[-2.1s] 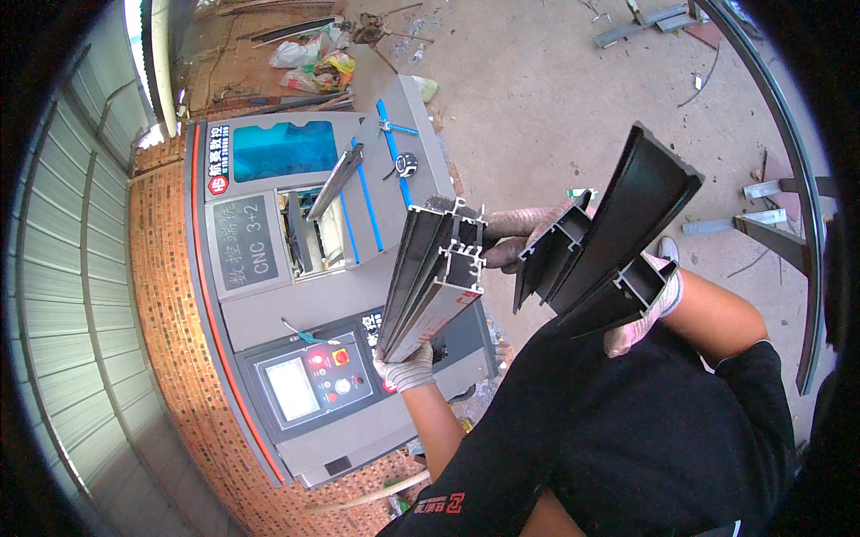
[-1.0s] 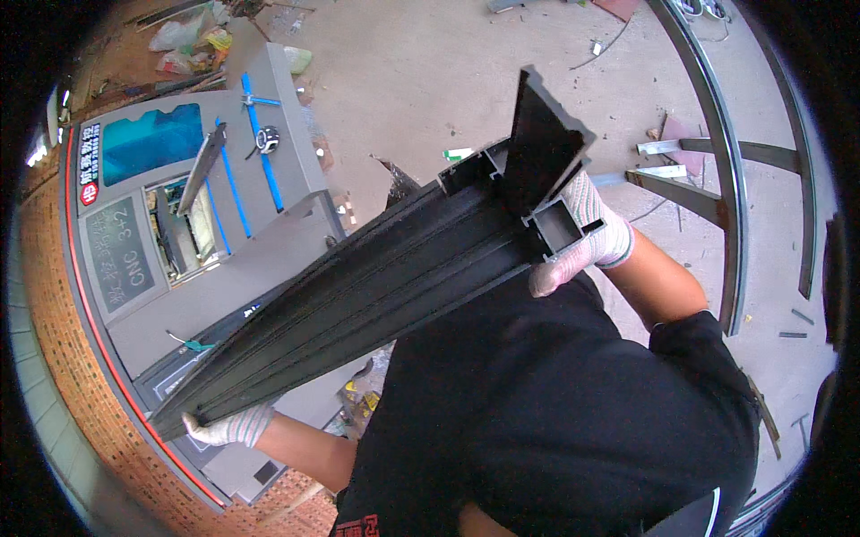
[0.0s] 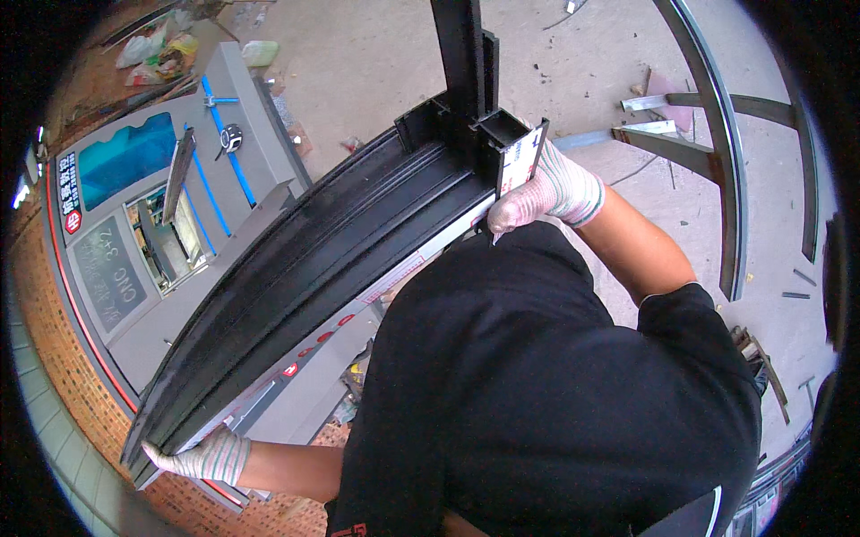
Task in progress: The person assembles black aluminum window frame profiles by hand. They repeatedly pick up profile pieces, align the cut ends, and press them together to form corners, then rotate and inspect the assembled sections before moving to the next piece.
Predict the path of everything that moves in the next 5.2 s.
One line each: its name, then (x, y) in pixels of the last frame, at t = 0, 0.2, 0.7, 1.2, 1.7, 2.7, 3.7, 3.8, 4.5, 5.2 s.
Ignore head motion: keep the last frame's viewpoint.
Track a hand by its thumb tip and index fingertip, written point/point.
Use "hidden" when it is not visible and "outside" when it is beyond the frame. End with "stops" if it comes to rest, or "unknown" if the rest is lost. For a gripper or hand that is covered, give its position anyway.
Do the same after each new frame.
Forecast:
long black aluminum profile: (289, 285) (284, 294) (280, 331) (286, 403) (308, 418) (278, 254) (321, 418) (330, 422) (441, 504) (521, 473)
short notched black aluminum profile: (473, 128) (471, 129) (470, 141) (441, 223) (418, 265) (694, 289) (402, 246) (402, 252) (318, 456) (334, 498)
left hand: (141, 441)/(139, 414) (141, 451)/(136, 426) (144, 476)/(133, 456) (180, 517)/(166, 490) outside/(194, 502) (58, 355)/(53, 280) (231, 533)/(210, 506) outside/(225, 517) outside outside
right hand: (485, 229)/(439, 142) (487, 233)/(431, 138) (479, 256)/(412, 123) (435, 298)/(359, 206) (401, 319)/(346, 287) (650, 291)/(672, 202) (387, 306)/(330, 267) (388, 318)/(330, 283) (351, 472)/(313, 469) (359, 491)/(352, 516)

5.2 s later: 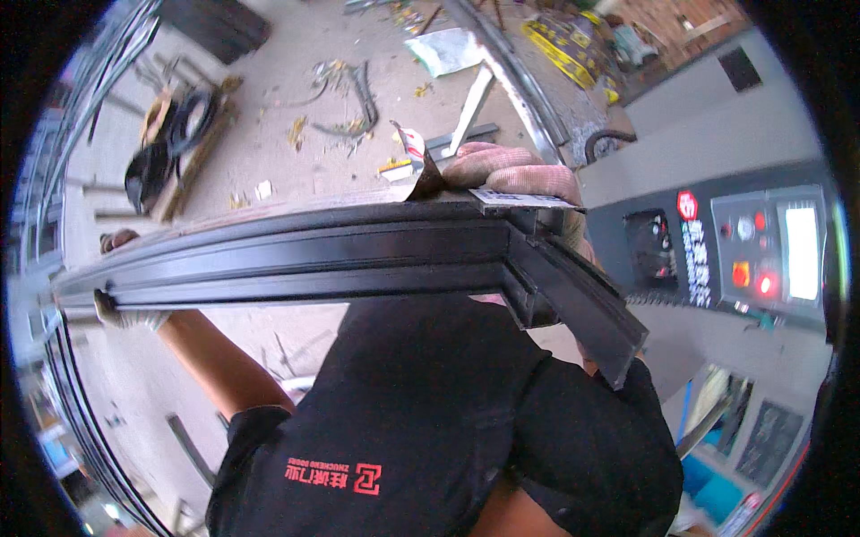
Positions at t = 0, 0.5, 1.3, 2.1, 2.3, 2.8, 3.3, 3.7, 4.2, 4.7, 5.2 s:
long black aluminum profile: (275, 258) (282, 271) (280, 273) (280, 273) (280, 275) (283, 273) (281, 239) (278, 212) (275, 214) (276, 230) (283, 250)
short notched black aluminum profile: (554, 275) (482, 205) (496, 266) (509, 265) (509, 262) (523, 256) (516, 175) (491, 129) (497, 142) (506, 159) (521, 211)
left hand: (101, 310)/(108, 254) (134, 340)/(137, 308) (128, 334)/(130, 295) (127, 338)/(127, 297) (126, 342)/(124, 298) (128, 345)/(127, 303) (128, 323)/(126, 295) (129, 298)/(135, 272) (122, 303)/(128, 279) (123, 316)/(126, 291) (123, 330)/(122, 299)
right hand: (476, 299)/(506, 190) (420, 259)/(395, 137) (434, 295)/(415, 185) (447, 289)/(436, 182) (451, 286)/(446, 183) (448, 282)/(445, 178) (463, 283)/(450, 134) (489, 236)/(465, 102) (498, 245)/(473, 113) (477, 269)/(468, 137) (474, 315)/(462, 167)

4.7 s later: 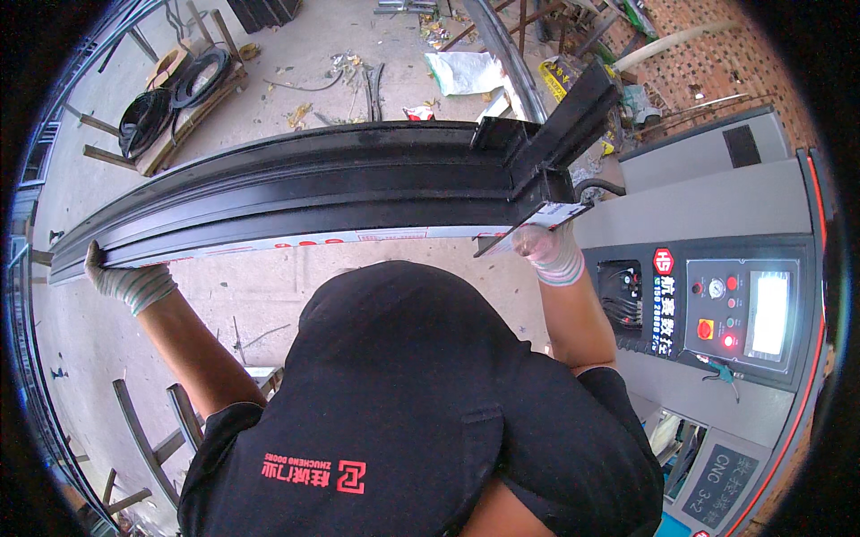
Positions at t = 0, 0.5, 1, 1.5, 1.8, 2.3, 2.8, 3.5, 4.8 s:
long black aluminum profile: (275, 192) (277, 215) (278, 240) (282, 261) (278, 263) (278, 260) (275, 249) (284, 204) (285, 250)
short notched black aluminum profile: (544, 158) (558, 199) (566, 249) (569, 297) (564, 312) (565, 302) (563, 276) (565, 200) (589, 302)
left hand: (94, 245)/(103, 220) (91, 262)/(97, 229) (87, 272)/(98, 228) (85, 280)/(97, 238) (84, 282)/(96, 237) (85, 270)/(99, 227) (85, 265)/(103, 222) (95, 235)/(106, 211) (92, 240)/(113, 203)
right hand: (508, 246)/(507, 135) (503, 286)/(508, 155) (476, 300)/(514, 194) (495, 281)/(530, 216) (501, 285)/(526, 225) (471, 300)/(524, 213) (465, 300)/(523, 202) (481, 294)/(506, 179) (501, 320)/(570, 230)

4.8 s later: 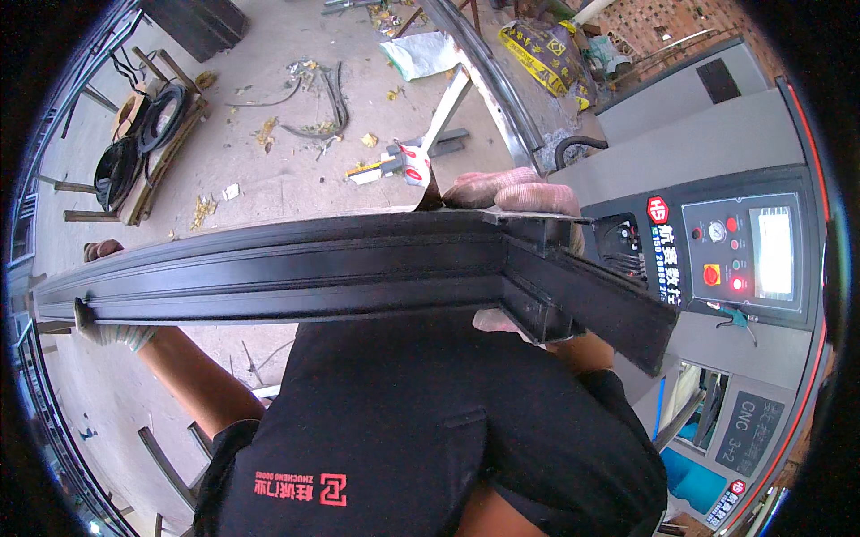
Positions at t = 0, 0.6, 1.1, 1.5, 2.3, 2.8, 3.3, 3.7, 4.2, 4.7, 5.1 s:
long black aluminum profile: (262, 273) (265, 275) (276, 213) (274, 183) (282, 180) (279, 189) (274, 203) (272, 210) (286, 219) (283, 268) (269, 269)
short notched black aluminum profile: (562, 279) (552, 301) (534, 166) (498, 136) (484, 133) (471, 139) (466, 141) (474, 145) (499, 147) (573, 229) (585, 253)
left hand: (81, 307)/(93, 267) (88, 301)/(99, 266) (100, 264)/(109, 237) (121, 242)/(138, 217) (149, 243)/(170, 225) (156, 250)/(178, 233) (157, 262)/(178, 246) (158, 263)/(178, 249) (156, 276)/(171, 254) (137, 307)/(145, 253) (131, 293)/(141, 245)
right hand: (469, 312)/(523, 202) (460, 322)/(508, 211) (505, 263)/(508, 127) (493, 118)/(484, 119) (477, 101)/(453, 97) (463, 106)/(437, 101) (461, 112)/(440, 106) (469, 113)/(447, 108) (496, 135)/(484, 131) (563, 345)/(512, 166) (563, 358)/(486, 187)

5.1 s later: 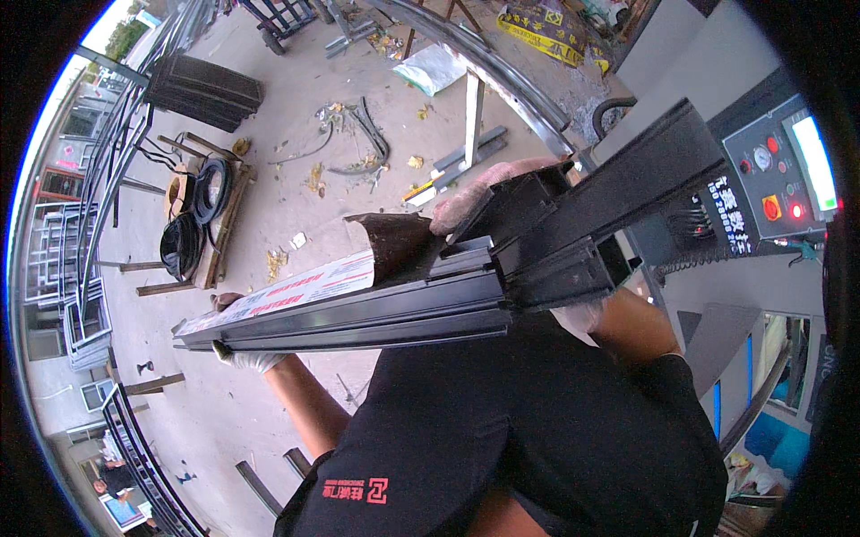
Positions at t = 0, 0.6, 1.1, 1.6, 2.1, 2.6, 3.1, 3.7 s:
short notched black aluminum profile: (578, 228) (531, 210) (483, 210) (454, 214) (443, 216) (439, 216) (437, 216) (451, 239)
left hand: (214, 345)/(216, 306) (252, 313)/(264, 283) unknown
right hand: (581, 342)/(467, 193) (521, 304)/(424, 178) (445, 300)/(385, 185) (440, 298)/(377, 188) (427, 326)/(367, 207) (430, 347)/(372, 213) (430, 367)/(375, 227) (436, 383)/(378, 256)

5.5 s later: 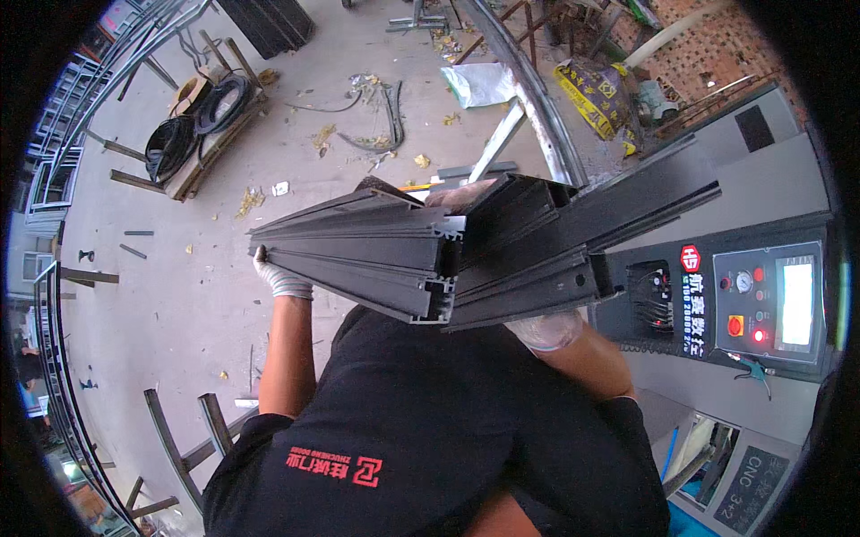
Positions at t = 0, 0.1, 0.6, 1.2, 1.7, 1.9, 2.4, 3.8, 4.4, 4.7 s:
long black aluminum profile: (349, 252) (353, 253) (356, 238) (358, 219) (360, 227) (361, 228) (360, 232) (361, 267) (368, 270) (376, 273)
short notched black aluminum profile: (558, 242) (561, 248) (563, 236) (601, 242) (611, 278) (613, 279) (636, 302) (630, 329) (624, 318) (624, 319)
left hand: (260, 244)/(276, 224) (259, 244)/(274, 224) (261, 243)/(276, 219) (256, 245)/(275, 216) (255, 245)/(272, 216) (257, 244)/(274, 216) (258, 243)/(274, 215) (171, 248)/(200, 201) (182, 231)/(215, 191) (192, 229)/(220, 201)
right hand: (544, 317)/(457, 164) (558, 309)/(459, 164) (661, 252)/(508, 161) (695, 268)/(602, 170) (707, 322)/(625, 192) (708, 326)/(626, 195) (692, 371)/(635, 201) (581, 292)/(603, 246) (597, 297)/(616, 237) (585, 335)/(612, 249)

